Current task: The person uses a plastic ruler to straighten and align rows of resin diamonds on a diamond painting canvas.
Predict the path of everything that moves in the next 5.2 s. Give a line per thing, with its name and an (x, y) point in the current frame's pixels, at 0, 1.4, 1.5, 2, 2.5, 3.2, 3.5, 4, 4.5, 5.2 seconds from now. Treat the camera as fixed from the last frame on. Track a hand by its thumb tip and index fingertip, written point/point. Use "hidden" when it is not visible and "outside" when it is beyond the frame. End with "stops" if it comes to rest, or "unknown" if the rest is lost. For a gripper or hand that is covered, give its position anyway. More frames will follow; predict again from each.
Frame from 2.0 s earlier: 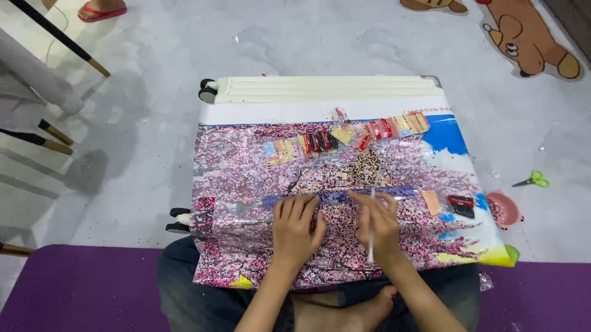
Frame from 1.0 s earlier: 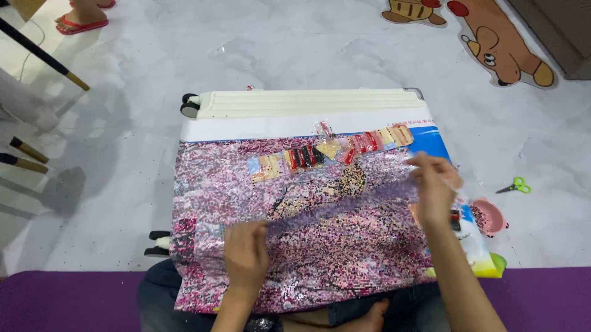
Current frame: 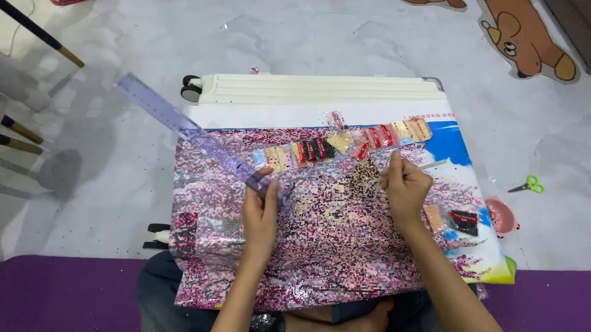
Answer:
translucent purple plastic ruler: (203, 141) (241, 137) (240, 138) (242, 138) (241, 137) (213, 156) (213, 155) stops
white diamond painting pen: (417, 169) (317, 191) (317, 191) (316, 192) (318, 191) (400, 160) (398, 160) (398, 160) (404, 161) (398, 160)
left hand: (275, 182)/(276, 168) (295, 192)/(293, 189) (294, 189)/(293, 189) (294, 191)/(292, 189) (296, 191)/(293, 188) (277, 184)/(277, 179) stops
right hand: (396, 154)/(380, 177) (302, 185)/(311, 204) (308, 180)/(314, 199) (301, 186)/(311, 204) (299, 188)/(310, 203) (382, 151)/(379, 177) (382, 150)/(376, 174) (383, 149)/(376, 171) (389, 149)/(377, 170) (382, 150)/(374, 173)

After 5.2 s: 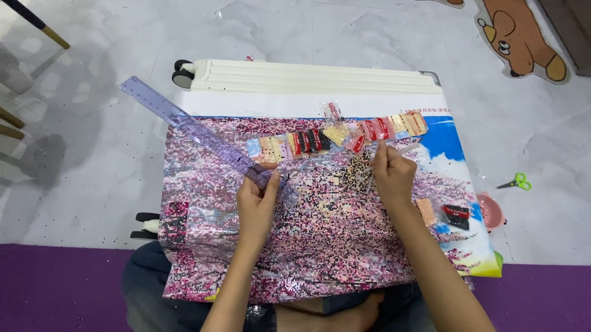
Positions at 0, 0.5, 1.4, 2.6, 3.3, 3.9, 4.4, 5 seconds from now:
translucent purple plastic ruler: (206, 138) (206, 138) (207, 138) (226, 127) stops
white diamond painting pen: (397, 154) (392, 155) (383, 160) (331, 174) stops
right hand: (382, 144)/(372, 166) (376, 146)/(372, 168) (371, 146)/(366, 168) (311, 169)/(307, 193) (307, 173)/(307, 196) stops

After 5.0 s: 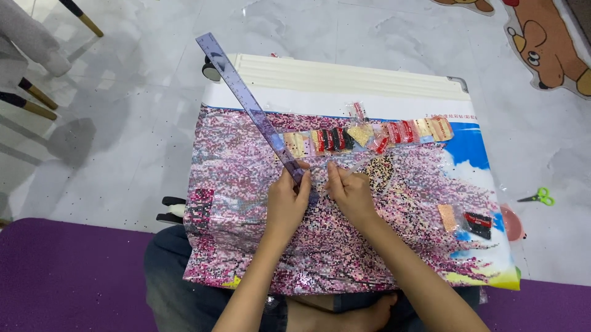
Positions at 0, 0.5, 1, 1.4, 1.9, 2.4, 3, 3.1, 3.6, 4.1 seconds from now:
white diamond painting pen: (352, 172) (343, 180) (356, 167) (355, 169) (349, 174) (342, 175) (350, 161) (350, 166) (350, 166) (346, 168)
right hand: (329, 168)/(327, 191) (317, 177)/(321, 195) (336, 161)/(330, 187) (332, 163)/(328, 189) (326, 169)/(325, 188) (321, 174)/(323, 190) (333, 161)/(329, 187) (329, 163)/(327, 190) (330, 162)/(325, 190) (327, 166)/(326, 193)

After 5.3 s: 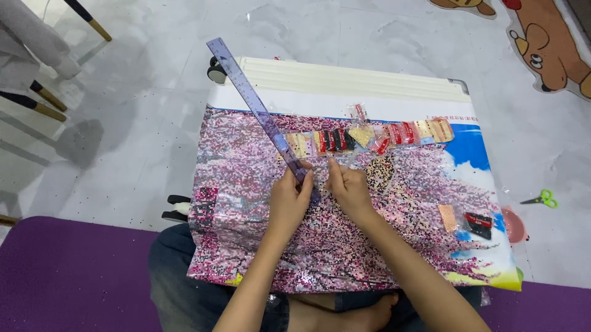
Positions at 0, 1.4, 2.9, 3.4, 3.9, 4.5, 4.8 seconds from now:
translucent purple plastic ruler: (265, 121) (345, 89) (331, 108) (232, 135) (321, 117) (309, 115) (308, 114)
white diamond painting pen: (352, 167) (433, 156) (429, 155) (418, 157) (427, 154) stops
left hand: (309, 174)/(311, 171) (375, 156)/(371, 153) (388, 156)/(387, 156) (312, 158)/(310, 156) (382, 154)/(375, 152) (372, 153)/(366, 150) (373, 150)/(367, 149)
right hand: (332, 162)/(326, 191) (421, 144)/(399, 165) (416, 142)/(398, 169) (398, 147)/(389, 168) (413, 143)/(397, 170) stops

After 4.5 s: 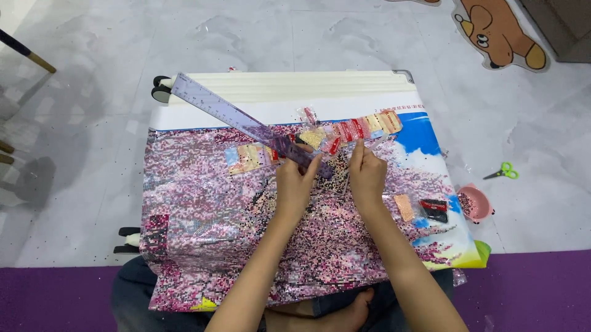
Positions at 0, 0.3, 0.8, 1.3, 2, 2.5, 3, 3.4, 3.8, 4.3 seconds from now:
translucent purple plastic ruler: (253, 128) (251, 127) (267, 130) (256, 130) (215, 147) (158, 172) (159, 180) (159, 179) (160, 179) (164, 179)
white diamond painting pen: (375, 154) (375, 154) (375, 153) (375, 154) (364, 158) (359, 160) (358, 162) (362, 159) (356, 162) (365, 160)
left hand: (320, 158)/(315, 156) (321, 155)/(315, 154) (330, 161)/(324, 163) (325, 157)/(319, 157) (295, 162)/(291, 160) (251, 178)/(246, 177) (245, 185)/(242, 186) stops
right hand: (361, 141)/(350, 169) (359, 143)/(349, 168) (361, 141)/(349, 169) (361, 142)/(348, 169) (346, 152)/(343, 178) (342, 153)/(339, 181) (342, 155)/(339, 182) (348, 154)/(341, 180) (339, 158)/(338, 184) (353, 150)/(342, 175)

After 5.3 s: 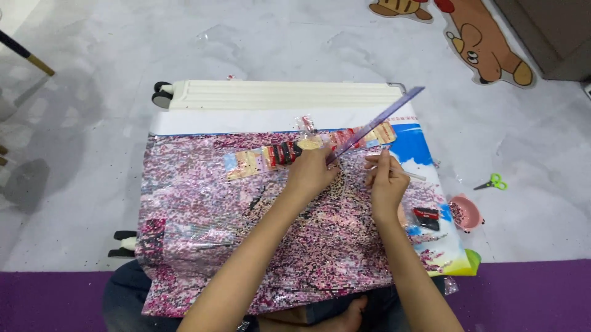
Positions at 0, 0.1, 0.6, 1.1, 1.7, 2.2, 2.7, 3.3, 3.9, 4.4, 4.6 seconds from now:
translucent purple plastic ruler: (369, 127) (375, 133) (344, 111) (313, 132) (315, 126) (327, 111) (321, 109) (314, 114) (314, 115) (333, 109) (317, 111)
white diamond painting pen: (397, 172) (397, 171) (392, 175) (376, 188) (375, 187) (376, 186) (366, 194) (379, 177) (378, 178) (372, 193) (377, 177)
right hand: (388, 151)/(367, 161) (388, 152)/(367, 162) (375, 154)/(360, 164) (367, 164)/(353, 170) (369, 163)/(351, 170) (368, 162)/(349, 169) (357, 163)/(346, 168) (379, 155)/(356, 163) (376, 156)/(355, 167) (359, 162)/(346, 172) (380, 154)/(357, 166)

